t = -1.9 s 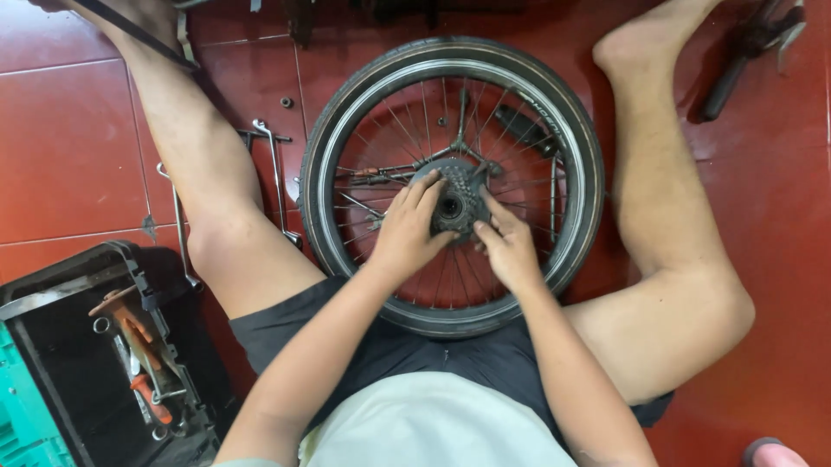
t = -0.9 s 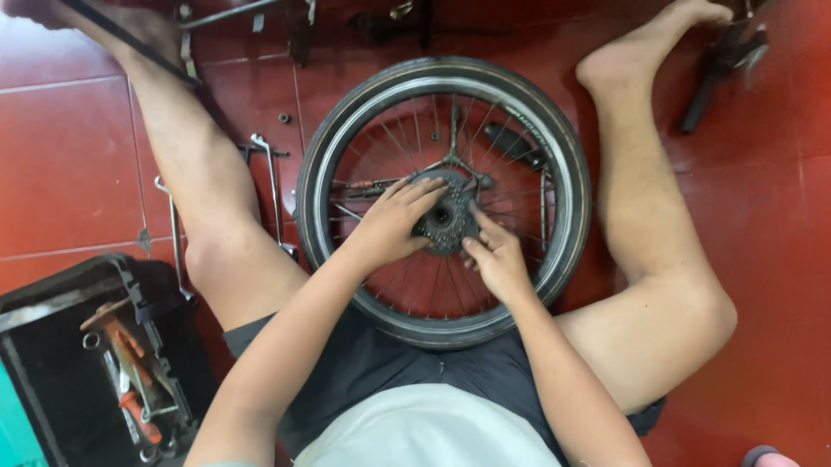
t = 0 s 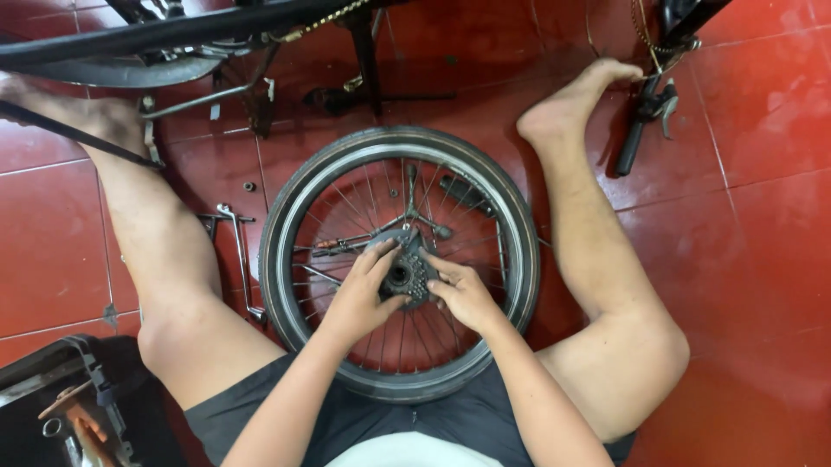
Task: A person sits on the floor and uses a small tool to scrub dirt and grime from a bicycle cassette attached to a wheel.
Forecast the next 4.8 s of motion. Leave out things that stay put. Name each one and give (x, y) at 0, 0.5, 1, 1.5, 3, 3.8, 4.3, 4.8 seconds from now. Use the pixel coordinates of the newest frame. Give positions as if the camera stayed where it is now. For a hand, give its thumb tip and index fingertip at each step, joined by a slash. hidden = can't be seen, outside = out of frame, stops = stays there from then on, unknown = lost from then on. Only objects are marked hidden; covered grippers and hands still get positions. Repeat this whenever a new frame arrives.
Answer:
small dark grey scrubbing pad: (422, 261) (420, 261) (424, 268) (427, 263) (430, 266) (433, 267) (436, 284) (465, 257)
left hand: (408, 303)/(400, 247) (410, 313)/(392, 246) (419, 300)/(383, 253) (400, 303)/(399, 245) (422, 298)/(388, 243) (425, 298)/(394, 245) (404, 303)/(392, 245) (404, 308)/(386, 252)
right hand: (429, 284)/(424, 255) (425, 287)/(421, 252) (426, 287)/(424, 255) (430, 285)/(426, 253) (433, 289)/(429, 257) (434, 291)/(430, 261) (434, 304)/(434, 273) (467, 273)/(462, 255)

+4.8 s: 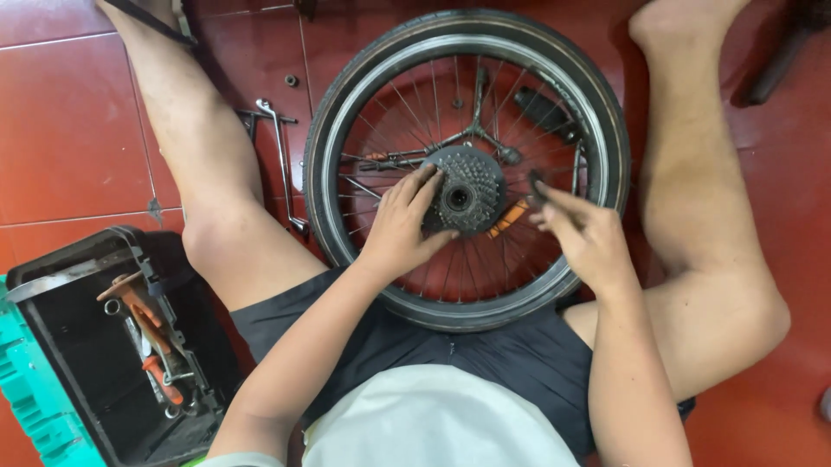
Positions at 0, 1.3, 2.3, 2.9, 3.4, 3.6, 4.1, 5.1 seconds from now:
small dark grey scrubbing pad: (538, 189) (480, 169) (489, 179) (486, 185) (486, 193) (486, 192) (495, 185) (492, 175)
left hand: (456, 239)/(442, 174) (447, 167)/(449, 146) (468, 158)/(477, 151) (454, 242)/(463, 156) (454, 236)/(459, 164) (457, 236)/(461, 163) (452, 236)/(462, 164) (476, 227)/(441, 170)
right hand: (538, 209)/(533, 187) (490, 190)/(493, 167) (486, 210)/(498, 193) (481, 218)/(478, 161) (479, 227)/(479, 171) (477, 232)/(484, 172) (491, 193)/(505, 174) (491, 176)/(503, 179)

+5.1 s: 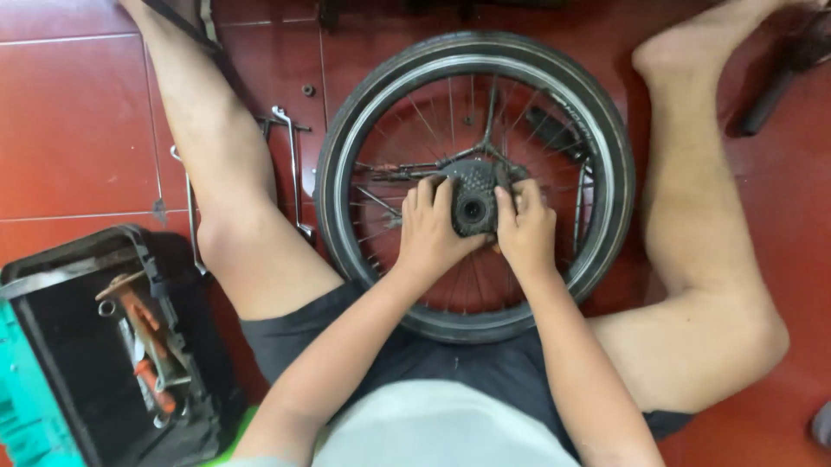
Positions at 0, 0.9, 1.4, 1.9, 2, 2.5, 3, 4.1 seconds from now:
left hand: (485, 239)/(453, 182) (470, 249)/(485, 171) (479, 244)/(465, 183) (479, 242)/(462, 182) (481, 244)/(461, 182) (466, 250)/(471, 184) (469, 259)/(462, 180) (468, 243)/(466, 176)

